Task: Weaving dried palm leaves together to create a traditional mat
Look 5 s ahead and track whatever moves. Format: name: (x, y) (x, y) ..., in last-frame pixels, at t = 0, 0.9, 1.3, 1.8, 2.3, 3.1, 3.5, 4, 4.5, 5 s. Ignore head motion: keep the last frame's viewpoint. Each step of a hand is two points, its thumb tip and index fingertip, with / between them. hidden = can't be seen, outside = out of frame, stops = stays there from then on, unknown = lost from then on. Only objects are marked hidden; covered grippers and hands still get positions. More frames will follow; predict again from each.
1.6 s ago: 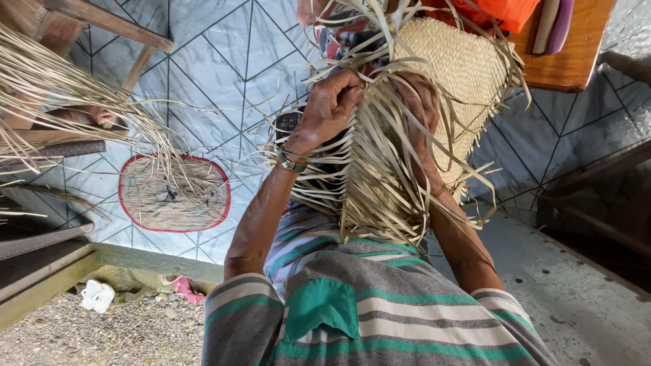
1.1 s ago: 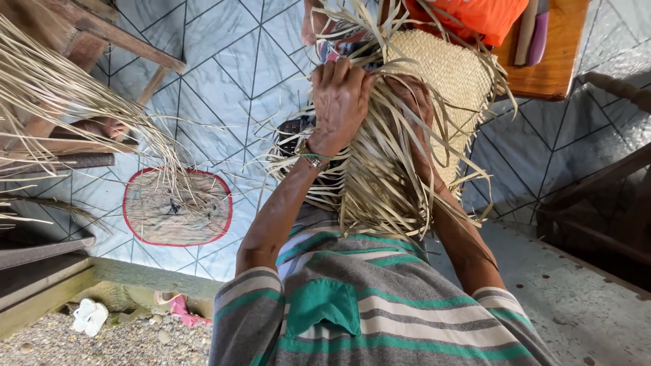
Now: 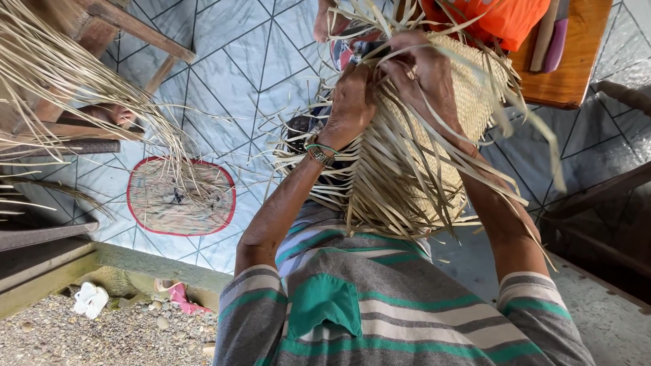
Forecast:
left hand: (365, 89)/(375, 75) (376, 87)/(382, 84) (381, 82)/(384, 80) (385, 83)/(384, 82) (384, 88)/(393, 75) (395, 82)/(398, 79) (398, 83)/(400, 81) (397, 73)/(400, 76) (399, 80)/(399, 75) (405, 82)/(403, 71)
right hand: (384, 60)/(390, 44) (388, 103)/(392, 103) (389, 108)/(393, 110) (406, 81)/(404, 78) (408, 63)/(405, 64) (409, 97)/(420, 109) (430, 66)/(424, 58) (407, 82)/(410, 78) (416, 96)/(425, 106) (438, 72)/(432, 76)

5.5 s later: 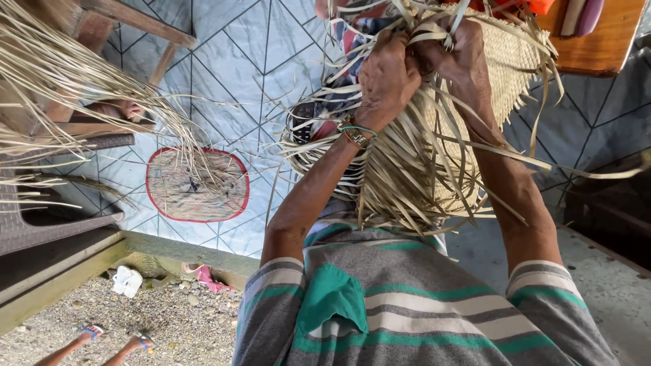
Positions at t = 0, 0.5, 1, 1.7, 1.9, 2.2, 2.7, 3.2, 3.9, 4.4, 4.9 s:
partly woven palm leaf mat: (431, 118) (431, 119) (432, 120) (437, 136) (438, 136) (427, 126) (426, 116) (425, 116) (422, 116) (429, 112) (424, 110)
left hand: (404, 57)/(405, 43) (402, 61)/(401, 53) (402, 62)/(401, 45) (406, 60)/(407, 49) (409, 61)/(408, 50) (408, 58)/(405, 55) (406, 50)/(396, 62) (422, 42)/(410, 40) (405, 48)/(400, 40) (415, 23)/(395, 54) (378, 60)/(369, 69)
right hand: (418, 41)/(416, 35) (436, 73)/(433, 73) (435, 55)/(437, 50) (437, 64)/(443, 57) (423, 67)/(447, 62) (461, 53)/(434, 51) outside (422, 45)/(419, 32) (408, 58)/(416, 48) (573, 121)/(571, 112) (388, 83)/(390, 77)

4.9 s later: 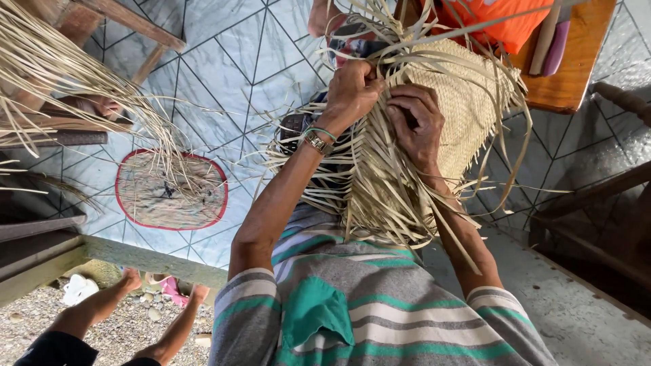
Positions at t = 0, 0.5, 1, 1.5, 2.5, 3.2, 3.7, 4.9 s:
left hand: (376, 85)/(367, 93) (375, 90)/(378, 88) (372, 82)/(371, 88) (373, 90)/(379, 90) (385, 78)/(390, 87) (395, 89)/(396, 87) (397, 81)/(393, 89) (399, 74)/(402, 86)
right hand: (386, 109)/(388, 103) (405, 134)/(405, 132) (555, 191)/(539, 177) (560, 120)/(566, 107) (408, 106)/(407, 106) (410, 68)/(410, 65) (420, 110)/(417, 116) (414, 100)/(422, 100)

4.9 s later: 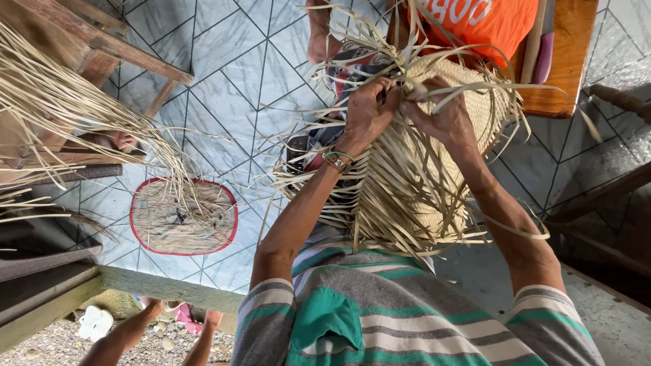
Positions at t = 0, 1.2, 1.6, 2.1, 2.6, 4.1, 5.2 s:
left hand: (392, 85)/(396, 96) (398, 83)/(395, 82) (403, 85)/(399, 84) (402, 83)/(400, 82) (408, 87)/(397, 96) (407, 87)/(403, 82) (398, 86)/(394, 79)
right hand: (408, 108)/(416, 108) (419, 93)/(423, 94) (422, 92)/(430, 85) (439, 102)/(428, 96) (419, 77)/(420, 71) (421, 93)/(419, 86) (413, 93)/(408, 73)

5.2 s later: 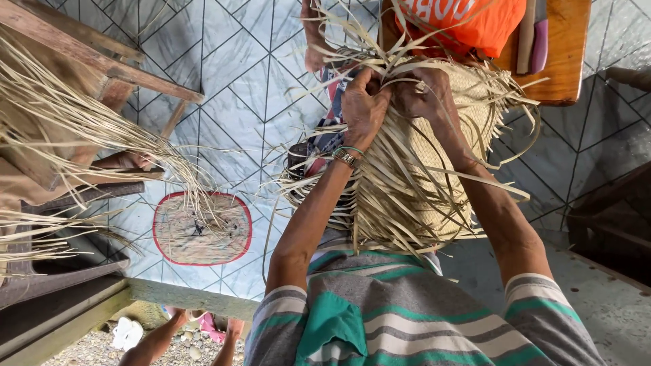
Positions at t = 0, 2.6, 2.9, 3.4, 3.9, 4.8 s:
partly woven palm leaf mat: (419, 155) (437, 140) (434, 138) (441, 130) (423, 177) (425, 223)
left hand: (388, 90)/(383, 83) (398, 66)/(398, 71) (404, 70)/(404, 78) (404, 66)/(401, 69) (394, 101)/(391, 103) (372, 149)/(371, 155)
right hand: (401, 96)/(394, 77) (443, 220)/(438, 197) (442, 227)/(432, 201) (443, 215)/(434, 190) (434, 265)/(421, 253) (431, 165)/(427, 159)

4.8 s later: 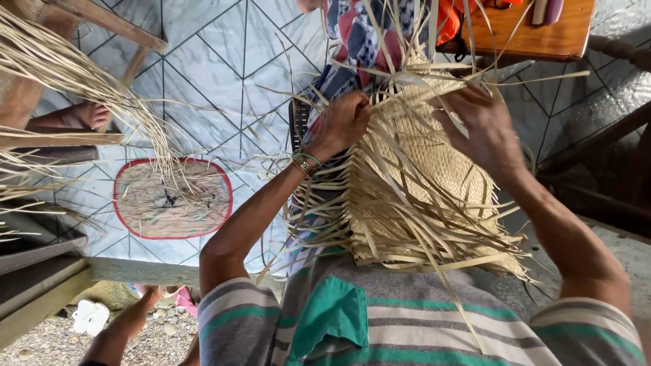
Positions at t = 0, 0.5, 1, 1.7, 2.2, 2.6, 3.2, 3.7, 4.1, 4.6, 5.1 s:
left hand: (369, 101)/(368, 108) (369, 100)/(372, 96) (369, 98)/(378, 104) (378, 107)/(373, 104) (373, 106)/(376, 105) (376, 106)/(377, 106) (386, 107)/(385, 104) (382, 100)/(386, 102) (383, 96)/(386, 100) (383, 94)/(383, 98) (386, 99)/(382, 100)
right hand: (437, 114)/(433, 106) (378, 94)/(375, 93) (386, 127)/(380, 125) (391, 96)/(386, 98) (383, 98)/(384, 97) (393, 121)/(404, 128) (401, 99)/(397, 97) (400, 100)/(403, 96) (392, 108)/(398, 103) (408, 129)/(412, 129) (396, 122)/(398, 121)

